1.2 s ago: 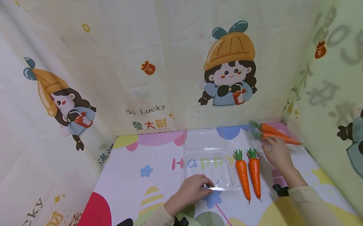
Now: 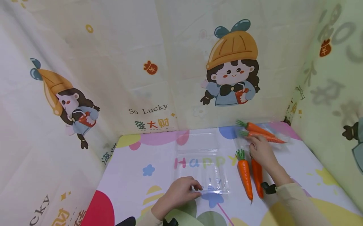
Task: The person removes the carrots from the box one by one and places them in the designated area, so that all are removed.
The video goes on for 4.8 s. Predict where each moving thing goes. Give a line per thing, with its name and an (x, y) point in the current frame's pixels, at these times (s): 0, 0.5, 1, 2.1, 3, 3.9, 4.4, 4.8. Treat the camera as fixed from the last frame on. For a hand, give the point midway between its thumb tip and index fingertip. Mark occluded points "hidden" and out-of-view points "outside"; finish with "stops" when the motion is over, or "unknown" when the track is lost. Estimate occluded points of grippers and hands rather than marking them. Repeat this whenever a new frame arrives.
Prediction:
clear plastic clamshell box: (200, 166) (195, 166) (191, 166) (191, 165) (179, 168) (166, 170) (160, 171) (153, 168)
clear plastic clamshell box: (260, 136) (257, 136) (253, 136) (250, 136) (235, 137) (222, 139) (215, 140) (215, 140)
orange carrot with green top: (257, 129) (254, 130) (250, 130) (248, 129) (233, 131) (220, 133) (213, 135) (213, 135)
orange carrot with green top: (263, 137) (260, 137) (255, 138) (252, 137) (237, 139) (223, 141) (216, 143) (216, 143)
left hand: (202, 196) (194, 197) (194, 196) (221, 189) (209, 189) (194, 188) (185, 185) (192, 159)
right hand: (250, 142) (247, 143) (243, 144) (269, 137) (255, 140) (240, 143) (232, 146) (242, 142)

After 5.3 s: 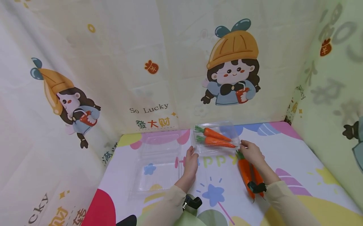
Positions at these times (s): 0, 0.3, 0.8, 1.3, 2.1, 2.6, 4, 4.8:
clear plastic clamshell box: (216, 139) (212, 140) (208, 142) (209, 143) stops
orange carrot with green top: (213, 134) (211, 135) (207, 137) (207, 138) stops
orange carrot with green top: (216, 142) (213, 143) (209, 145) (209, 147) stops
left hand: (194, 151) (190, 151) (185, 153) (186, 153) (188, 157) (188, 158) (183, 153) (186, 151)
right hand: (242, 144) (239, 146) (233, 149) (235, 151) (235, 155) (235, 155) (234, 155) (234, 143)

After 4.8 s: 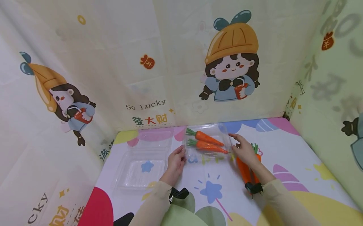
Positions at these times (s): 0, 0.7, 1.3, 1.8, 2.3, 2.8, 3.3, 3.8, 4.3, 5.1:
clear plastic clamshell box: (208, 143) (208, 147) (207, 144) (207, 143) (208, 147) (208, 151) (209, 156) stops
orange carrot with green top: (205, 138) (206, 143) (206, 144) (207, 145) (207, 152) (206, 156) (207, 159) stops
orange carrot with green top: (208, 146) (208, 152) (208, 153) (208, 155) (210, 162) (209, 166) (210, 170) stops
left hand: (184, 149) (183, 152) (184, 147) (183, 147) (183, 153) (182, 156) (182, 161) stops
right hand: (232, 140) (235, 124) (233, 117) (232, 113) (232, 117) (232, 121) (230, 127) (230, 130) (226, 132) (210, 155)

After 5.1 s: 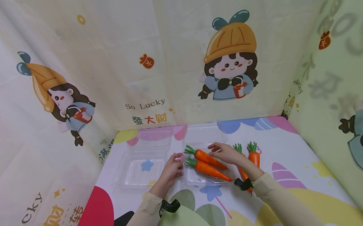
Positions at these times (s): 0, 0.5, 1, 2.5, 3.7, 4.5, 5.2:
orange carrot with green top: (207, 159) (207, 159) (207, 159) (209, 148) (223, 149) (242, 152) (260, 156)
right hand: (209, 154) (208, 161) (209, 161) (212, 152) (226, 151) (246, 156) (264, 159)

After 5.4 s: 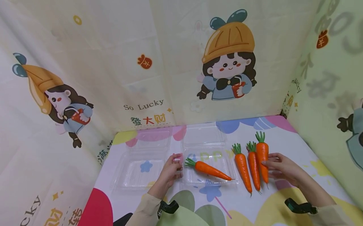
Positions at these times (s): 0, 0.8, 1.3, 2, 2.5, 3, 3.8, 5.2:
orange carrot with green top: (263, 158) (264, 165) stops
right hand: (268, 160) (270, 165) (271, 163) (267, 154) (256, 153) (241, 153) (213, 160) (206, 172)

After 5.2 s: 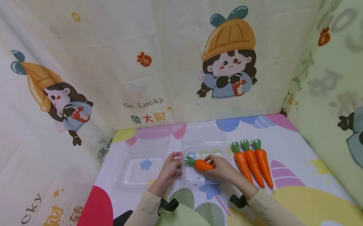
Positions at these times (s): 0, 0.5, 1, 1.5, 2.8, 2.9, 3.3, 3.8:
orange carrot with green top: (208, 168) (208, 166) (207, 164) (211, 155) (225, 157) (228, 157) (240, 157) (255, 159)
right hand: (205, 170) (206, 168) (205, 164) (212, 152) (227, 155) (230, 155) (243, 155) (260, 155)

